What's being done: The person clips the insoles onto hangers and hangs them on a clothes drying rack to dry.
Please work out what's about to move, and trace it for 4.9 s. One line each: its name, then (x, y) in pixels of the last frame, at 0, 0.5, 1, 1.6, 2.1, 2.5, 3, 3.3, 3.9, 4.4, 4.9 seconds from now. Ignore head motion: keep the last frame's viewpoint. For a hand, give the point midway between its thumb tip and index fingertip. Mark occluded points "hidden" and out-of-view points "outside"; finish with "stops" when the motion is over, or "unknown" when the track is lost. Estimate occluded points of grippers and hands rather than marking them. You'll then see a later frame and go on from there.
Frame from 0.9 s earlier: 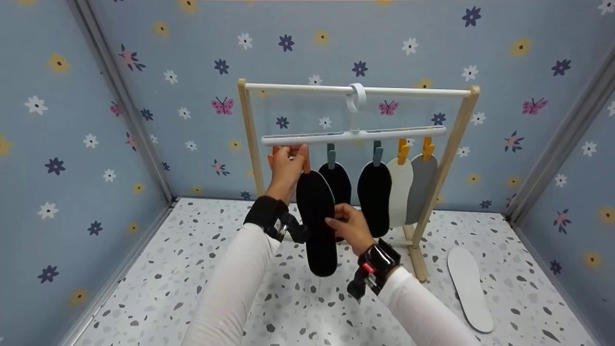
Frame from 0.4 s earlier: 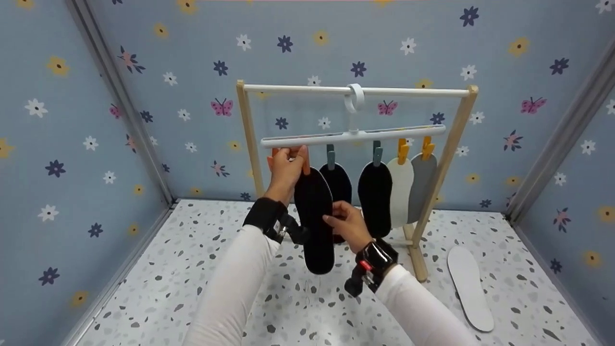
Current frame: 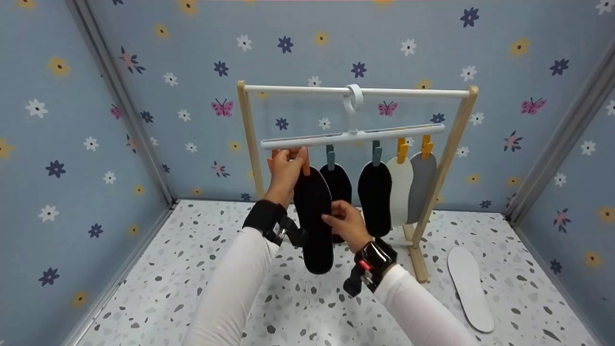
black insole: (314, 220) (312, 216) (317, 204) (321, 203) (311, 199) (309, 204) (307, 199) stops
white insole: (469, 287) (469, 287) (469, 287) (469, 287) (469, 287) (469, 287) (469, 287) (470, 287) (470, 287) (468, 289) (453, 293)
left hand: (298, 147) (298, 146) (300, 148) (301, 153) (296, 160) (293, 171) (277, 175) (267, 175) (254, 151) (258, 142) (262, 146)
right hand: (317, 209) (317, 210) (329, 218) (353, 236) (381, 247) (409, 248) (454, 265) (465, 278) (463, 285) (463, 287) (446, 288)

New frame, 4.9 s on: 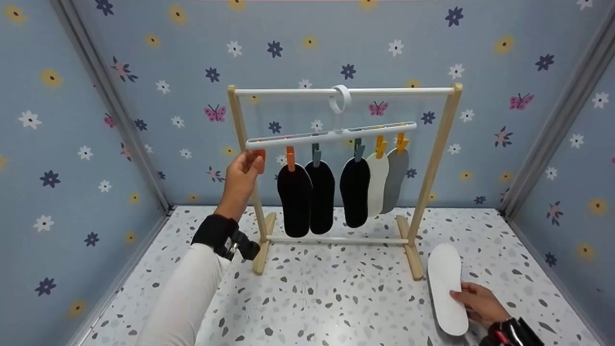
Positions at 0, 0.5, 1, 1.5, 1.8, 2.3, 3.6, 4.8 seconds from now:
white insole: (447, 288) (407, 286) (362, 282) (322, 257) (307, 242) (285, 240) (276, 233) (276, 227)
right hand: (442, 284) (403, 284) (362, 282) (324, 258) (309, 245) (289, 242) (281, 237) (278, 232)

